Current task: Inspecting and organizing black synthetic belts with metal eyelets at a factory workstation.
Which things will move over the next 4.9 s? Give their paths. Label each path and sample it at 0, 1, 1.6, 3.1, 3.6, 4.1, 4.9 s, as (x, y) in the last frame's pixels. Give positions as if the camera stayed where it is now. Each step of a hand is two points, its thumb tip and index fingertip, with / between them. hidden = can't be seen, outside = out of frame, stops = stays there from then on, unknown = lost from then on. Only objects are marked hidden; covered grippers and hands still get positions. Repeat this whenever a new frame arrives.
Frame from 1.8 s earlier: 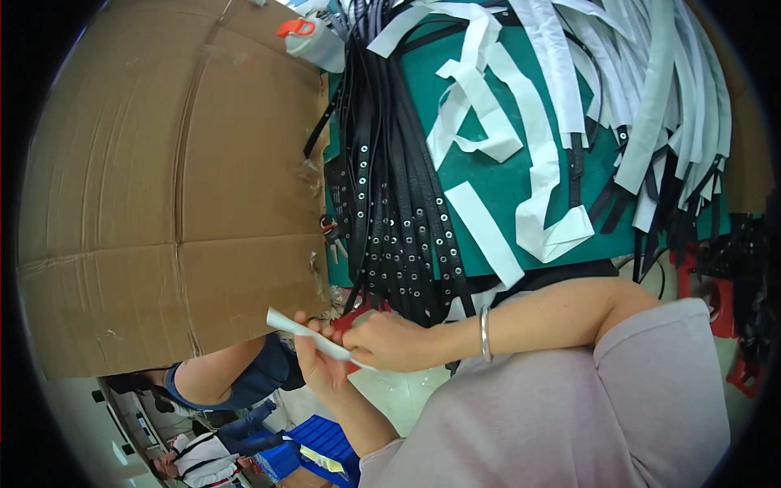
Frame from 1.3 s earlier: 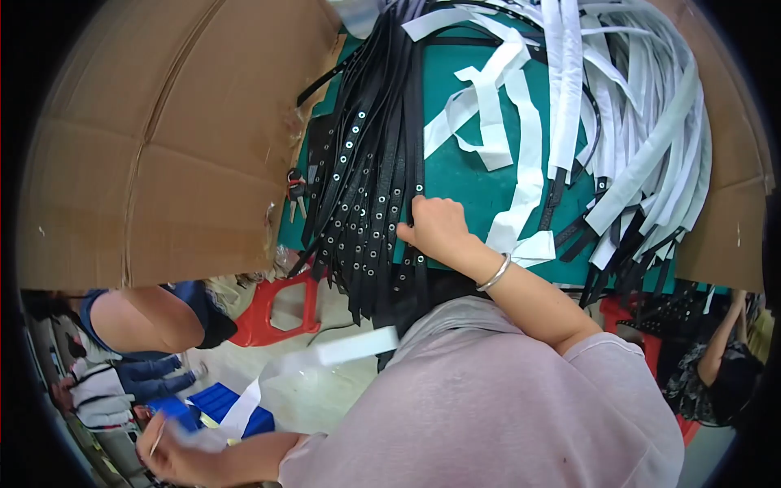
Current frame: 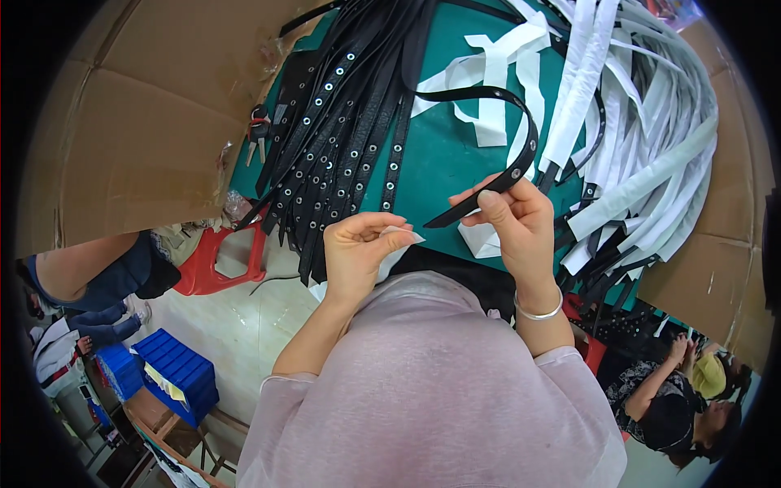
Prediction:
white protective sleeve: (390, 254) (401, 242) (398, 245) (317, 317) (308, 305) (327, 224) (313, 270)
black belt with eyelets: (491, 93) (471, 87) (467, 89) (359, 143) (382, 110) (441, 20) (370, 93)
left hand: (404, 233)/(402, 220) (412, 239)/(403, 231) (411, 241)/(402, 230) (316, 270)/(349, 290) (318, 247)/(352, 267) (415, 165)/(409, 160) (357, 212)/(350, 221)
right hand: (482, 191)/(471, 188) (437, 202)/(436, 193) (433, 209)/(434, 196) (349, 207)/(356, 211) (356, 189)/(354, 181) (414, 82)/(418, 83) (349, 160)/(345, 165)

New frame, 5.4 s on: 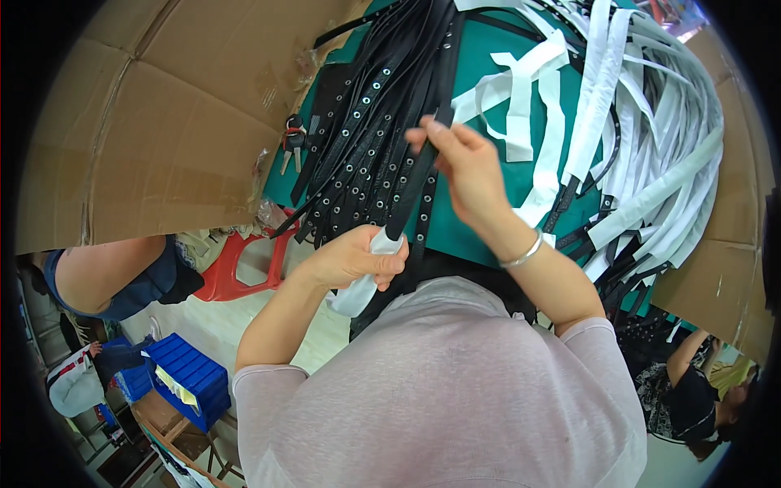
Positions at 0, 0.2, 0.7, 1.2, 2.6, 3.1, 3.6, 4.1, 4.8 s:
white protective sleeve: (360, 290) (362, 290) (366, 281) (363, 282) (373, 265) (401, 237) (504, 151) (687, 159) (665, 145)
black belt with eyelets: (439, 122) (435, 125) (419, 161) (404, 159) (446, 155) (498, 126) (564, 4) (558, 230) (596, 176)
white protective sleeve: (550, 156) (550, 156) (550, 156) (550, 156) (550, 156) (550, 156) (550, 156) (550, 156) (492, 212)
left hand: (404, 261)/(394, 260) (403, 256)/(394, 259) (413, 244)/(399, 247) (412, 254)/(398, 251) (443, 230)/(427, 230) (461, 204)/(466, 191) (524, 44)/(535, 70) (534, 176)/(526, 163) (465, 118)/(471, 116)
right hand: (422, 136)/(409, 137) (426, 129)/(414, 123) (419, 144)/(412, 150) (407, 168)/(396, 165) (474, 84)/(451, 68) (550, 75)/(545, 62) (493, 142)/(482, 116) unknown

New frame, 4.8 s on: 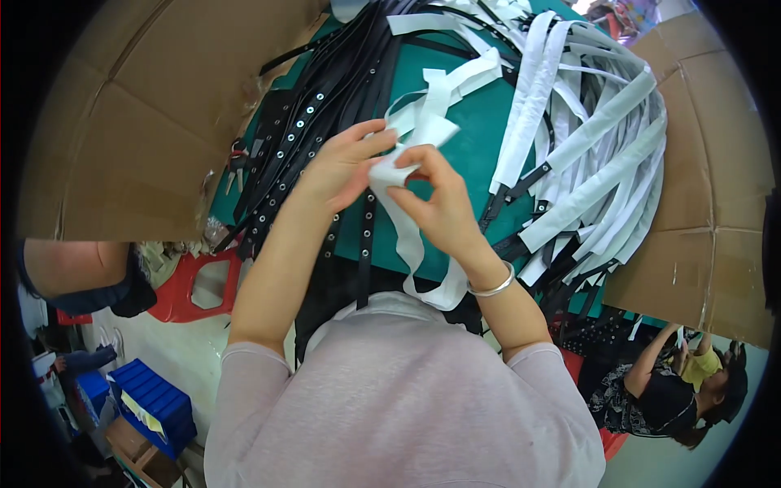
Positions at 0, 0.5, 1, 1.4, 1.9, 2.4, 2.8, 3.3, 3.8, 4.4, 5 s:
white protective sleeve: (400, 213) (236, 329) (377, 278) (378, 278) (368, 286) (369, 287) (371, 285) (336, 292) (318, 303) (325, 295) (331, 264)
black belt with eyelets: (370, 207) (382, 141) (426, 137) (483, 176) (486, 118) (463, 104) (432, 113) (423, 120) (386, 126) (380, 134) (401, 123)
left hand: (382, 132)/(393, 132) (61, 395)/(55, 375) (388, 243)/(391, 234) (382, 228)/(386, 225) (390, 252)/(390, 242) (391, 258)/(394, 247) (379, 250)/(385, 258) (351, 267)/(361, 293) (318, 255)/(347, 285) (313, 214)/(325, 207) (338, 246)/(350, 271)
right hand: (388, 193)/(393, 165) (375, 244)/(388, 204) (423, 263)/(430, 272) (469, 198)/(459, 197) (461, 201)/(457, 198) (427, 222)/(430, 208) (403, 232)/(406, 222) (363, 240)/(360, 228) (366, 181)/(363, 193) (342, 226)/(335, 219) (364, 202)/(357, 185)

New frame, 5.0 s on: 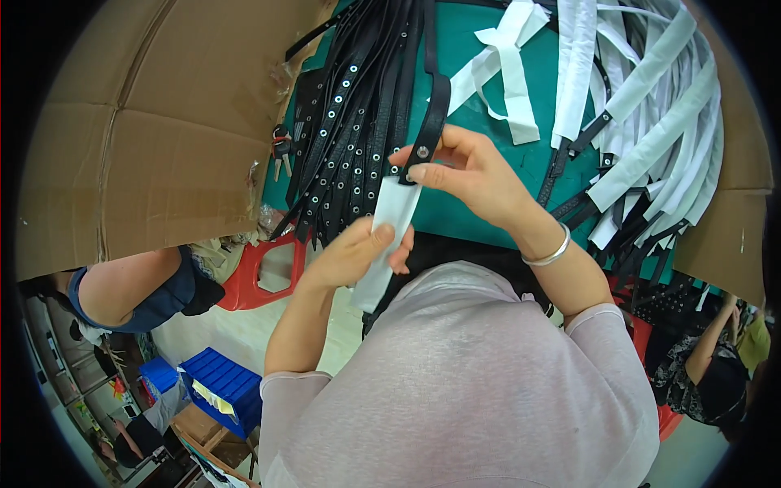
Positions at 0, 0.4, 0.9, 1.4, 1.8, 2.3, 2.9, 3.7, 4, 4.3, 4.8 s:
white protective sleeve: (384, 244) (372, 270) (367, 271) (368, 274) (361, 287) (372, 264) (385, 232) (374, 238) (374, 248) (381, 239) (373, 238)
black belt with eyelets: (438, 83) (434, 68) (419, 96) (437, 94) (428, 110) (424, 130) (448, 117) (438, 111) (441, 136) (447, 127) (442, 84)
left hand: (390, 224)/(408, 247) (375, 237)/(395, 259) (380, 245)/(391, 261) (396, 239)/(391, 256) (408, 250)/(400, 249) (430, 236)/(425, 191) (406, 184)/(419, 221) (390, 189)/(411, 211) (390, 202)/(412, 222) (392, 197)/(428, 215) (351, 186)/(433, 233)
right hand: (412, 174)/(402, 156) (407, 133)/(411, 149) (391, 171)/(388, 164) (404, 152)/(399, 147) (412, 131)/(406, 129) (424, 110)/(421, 96) (468, 30)/(433, 41) (419, 128)/(402, 124) (462, 72)/(440, 68) (479, 45)/(455, 40) outside

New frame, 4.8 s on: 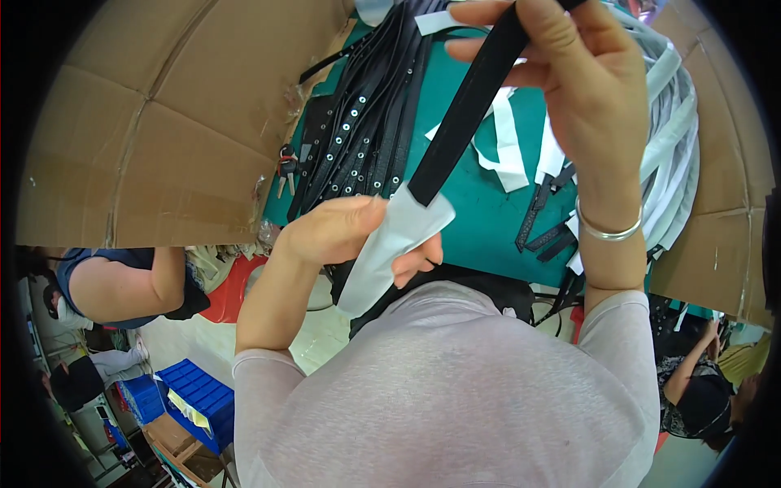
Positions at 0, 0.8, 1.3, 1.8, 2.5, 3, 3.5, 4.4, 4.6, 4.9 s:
white protective sleeve: (384, 250) (360, 228) (340, 274) (331, 262) (347, 244) (298, 166) (303, 185) (381, 250) (390, 237) (396, 229)
black belt with eyelets: (459, 128) outside hidden (354, 45) outside (283, 175) (299, 178) (432, 157) (456, 126) (478, 100)
left hand: (374, 203)/(433, 251) (332, 59)/(438, 125) outside/(430, 39) (325, 286)/(358, 252) (271, 299)/(423, 236) unknown

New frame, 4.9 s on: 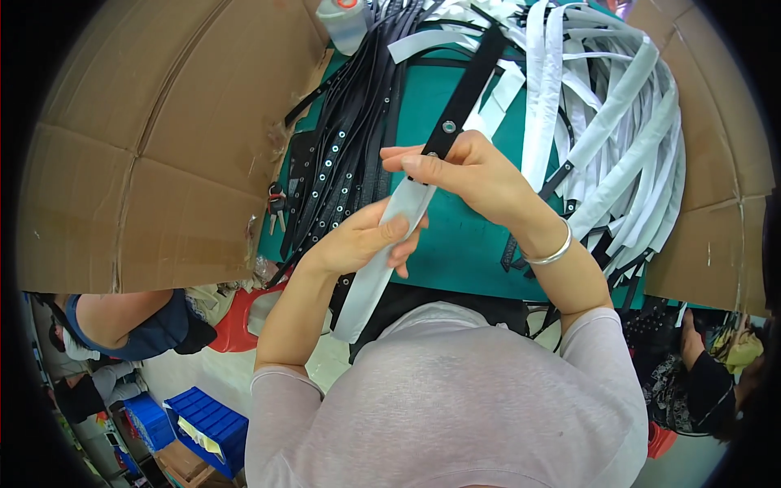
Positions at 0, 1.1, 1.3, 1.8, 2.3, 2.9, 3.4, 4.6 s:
white protective sleeve: (376, 266) (529, 134) stops
black belt with eyelets: (442, 137) (499, 226) stops
white protective sleeve: hidden (470, 147) (440, 192) (223, 373) (385, 322) (406, 292) (399, 281) (399, 284)
black belt with eyelets: (392, 122) (392, 122) (392, 122) (394, 159) (425, 167) (496, 132) (479, 128) (474, 129)
left hand: (397, 211)/(423, 233) (433, 128)/(430, 134) (415, 134)/(427, 145) outside (388, 274)/(394, 268) (419, 282)/(410, 273) (414, 279)/(399, 272) (411, 280)/(390, 280)
right hand: (407, 156)/(391, 161) (473, 138)/(484, 120) (436, 170)/(430, 150) (384, 280)/(401, 248) (448, 280)/(445, 275) (492, 204)/(486, 206) (451, 216)/(459, 219) (447, 214)/(455, 218)

